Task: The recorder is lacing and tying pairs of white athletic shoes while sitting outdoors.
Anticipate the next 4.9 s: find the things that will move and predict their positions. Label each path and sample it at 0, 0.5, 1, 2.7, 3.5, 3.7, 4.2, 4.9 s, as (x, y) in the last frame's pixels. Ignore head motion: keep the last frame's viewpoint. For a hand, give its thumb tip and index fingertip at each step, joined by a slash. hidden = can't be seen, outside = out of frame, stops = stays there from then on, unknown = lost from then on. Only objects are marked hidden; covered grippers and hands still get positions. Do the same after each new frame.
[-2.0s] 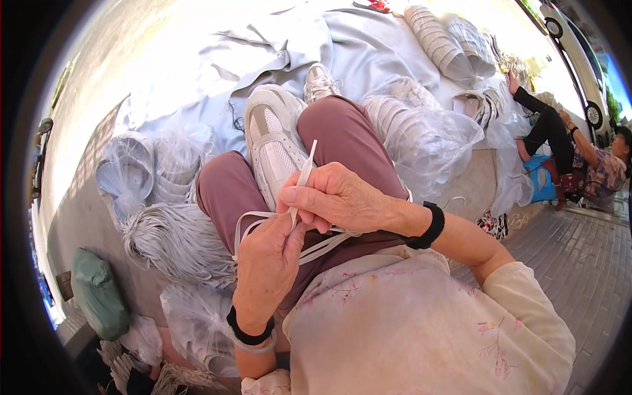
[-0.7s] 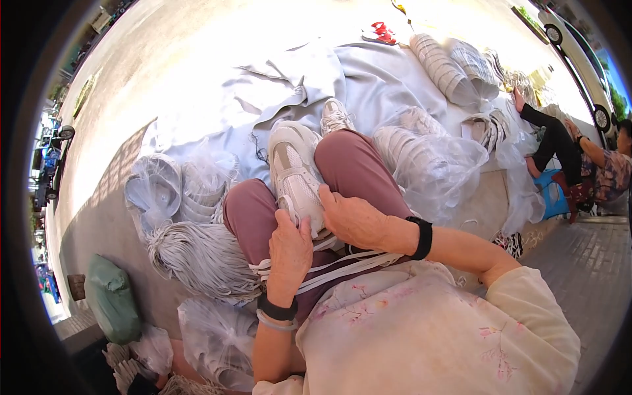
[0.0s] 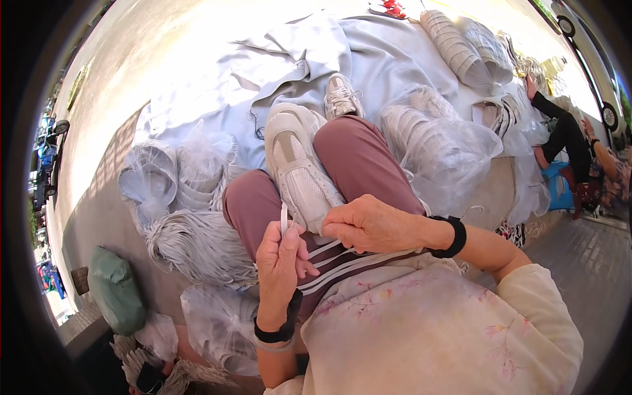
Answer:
white shoe upper: (299, 175) (301, 177) (301, 177) (303, 184) (307, 186) (311, 183) (303, 175) (288, 175)
flat white shoelace: (288, 225) (303, 243) (325, 221) (323, 219) (324, 218) (327, 217) (314, 227) (297, 243)
left hand: (294, 228)/(304, 233) (281, 241)/(292, 236) (133, 311)/(127, 294) (286, 183)/(281, 188) (280, 176)/(279, 170) (286, 175)/(283, 170) (269, 202)/(267, 201) (249, 208)/(252, 201)
right hand: (333, 233)/(338, 228) (318, 215)/(311, 221) (540, 84)/(524, 69) (307, 170)/(309, 168) (324, 160)/(322, 150) (320, 165)/(318, 154) (295, 189)/(292, 184) (281, 211)/(283, 206)

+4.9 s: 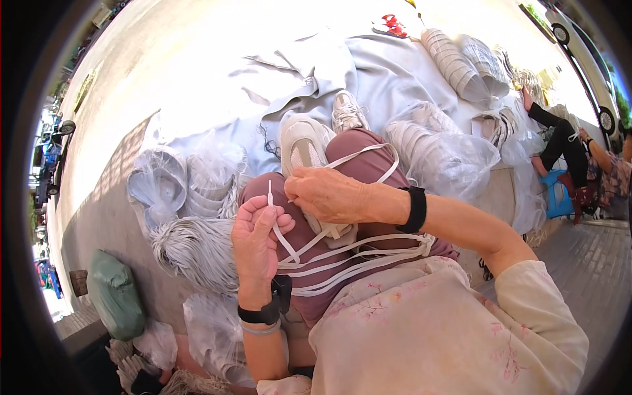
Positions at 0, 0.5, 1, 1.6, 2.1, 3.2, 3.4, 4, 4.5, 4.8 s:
white shoe upper: (309, 173) (328, 168) (328, 168) (328, 168) (323, 183) (322, 166) (322, 166) (322, 166) (322, 166) (319, 186)
flat white shoelace: (311, 242) (315, 224) (331, 189) (264, 203) (246, 227) (292, 208) (290, 209) (346, 213) (310, 178) (305, 178)
left hand: (266, 208)/(268, 202) (293, 207)/(301, 207) (315, 214)/(316, 212) (90, 366)/(89, 354) unknown
right hand: (297, 210)/(299, 206) (306, 204)/(302, 203) (316, 201)/(310, 206) (352, 192)/(346, 191) (341, 256)/(338, 240) (335, 220)/(322, 216) (330, 220)/(318, 226) (566, 118)/(561, 113) (367, 163)/(355, 150) (332, 177)/(325, 167)

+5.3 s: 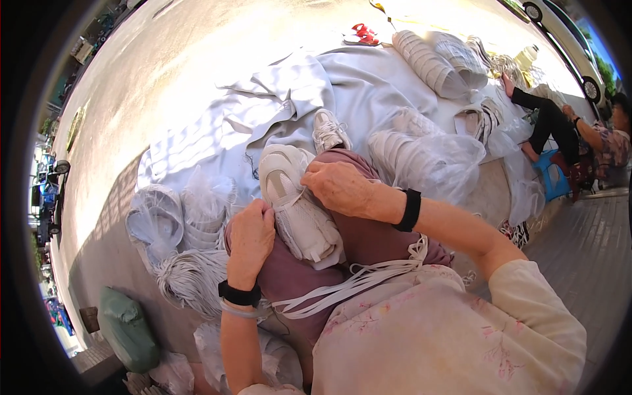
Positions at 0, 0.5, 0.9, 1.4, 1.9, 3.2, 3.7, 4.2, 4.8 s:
white shoe upper: (298, 210) (295, 202) (301, 197) (292, 201) (320, 214) (322, 188) stops
flat white shoelace: (289, 202) (291, 200) (291, 202) (294, 206) (323, 184) (381, 57) (335, 192) (318, 202) (302, 210)
left hand: (268, 209)/(264, 213) (282, 234)/(270, 220) (288, 234)/(271, 221) (284, 239)/(268, 227) (292, 242)/(280, 220) (238, 234)/(239, 225) (261, 248)/(256, 239) (270, 241)/(273, 238) (272, 247)/(276, 248)
right hand: (309, 190)/(308, 184) (309, 227)/(312, 212) (306, 226)/(306, 210) (306, 228)/(310, 217) (418, 110)/(406, 103) outside (454, 53)/(453, 49) (426, 130)/(421, 126) (333, 102)/(325, 104)

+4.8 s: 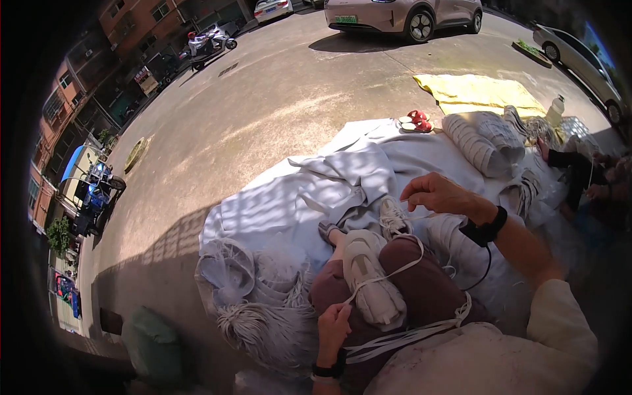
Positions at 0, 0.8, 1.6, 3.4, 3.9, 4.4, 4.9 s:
flat white shoelace: (381, 277) (366, 278) (366, 278) (374, 268) (376, 269) (379, 275) (382, 276)
left hand: (347, 307)/(349, 308) (355, 291)/(353, 291) (348, 282)/(345, 284) (371, 281)/(362, 282) (376, 279)/(367, 284) (378, 284)/(371, 288) (384, 287)/(376, 285)
right hand: (412, 197)/(405, 198) (381, 271)/(380, 269) (384, 269)/(387, 268) (387, 282)/(382, 271) (391, 282)/(386, 270) (395, 289)/(390, 284) (392, 290)/(388, 285)

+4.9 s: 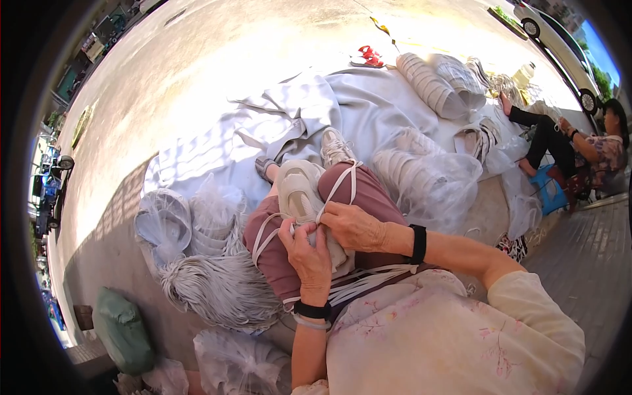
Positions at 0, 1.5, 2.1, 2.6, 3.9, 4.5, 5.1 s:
white shoe upper: (309, 215) (305, 214) (309, 216) (307, 216) (303, 204) (310, 222) (310, 222)
flat white shoelace: (318, 215) (284, 218) (282, 219) (281, 217) (266, 232) (327, 242) (330, 249)
left hand: (321, 228)/(312, 226) (298, 238)/(281, 220) (294, 235)/(289, 216) (291, 231)/(293, 220) (327, 255)/(302, 229) (304, 237)/(326, 246) (356, 260)/(371, 275)
right hand: (331, 232)/(326, 225) (302, 227)/(304, 220) (306, 228)/(309, 222) (305, 231)/(308, 227) (284, 225)/(291, 219) (415, 276)/(420, 284) (390, 223)/(396, 245)

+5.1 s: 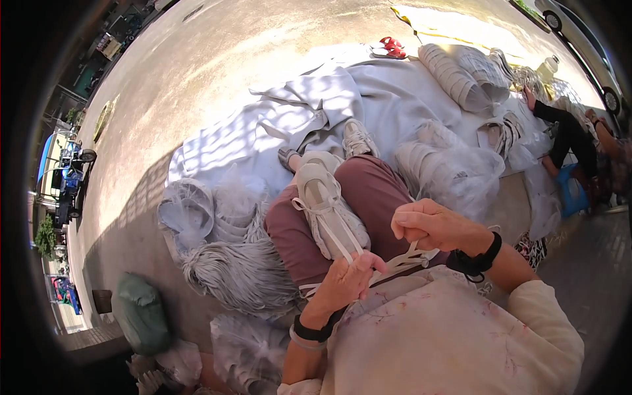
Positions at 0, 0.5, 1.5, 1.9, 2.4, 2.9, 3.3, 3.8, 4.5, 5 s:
white shoe upper: (330, 211) (330, 211) (330, 211) (330, 211) (330, 211) (322, 211) (323, 210) (324, 213) (316, 216) (316, 216)
flat white shoelace: (341, 239) (382, 263) (336, 250) (334, 253) (331, 262) (334, 237) (339, 234) (306, 223) (303, 246) (351, 255)
left hand: (365, 251)/(380, 267) (365, 283)/(372, 291) (304, 216)/(302, 216) (299, 223)/(304, 227) (320, 236)/(329, 240) (324, 238)/(322, 231) (332, 240)/(335, 247) (274, 242)/(282, 258) (275, 276)/(290, 295) (378, 296)/(381, 322)
right hand: (399, 216)/(405, 238) (350, 246)/(358, 261) (345, 275)/(348, 281) (352, 290)/(355, 292) (348, 259)/(350, 254) (335, 211)/(333, 207) (336, 209)/(336, 203) (344, 215)/(350, 214) (458, 180)/(448, 193) (330, 237)/(324, 251)

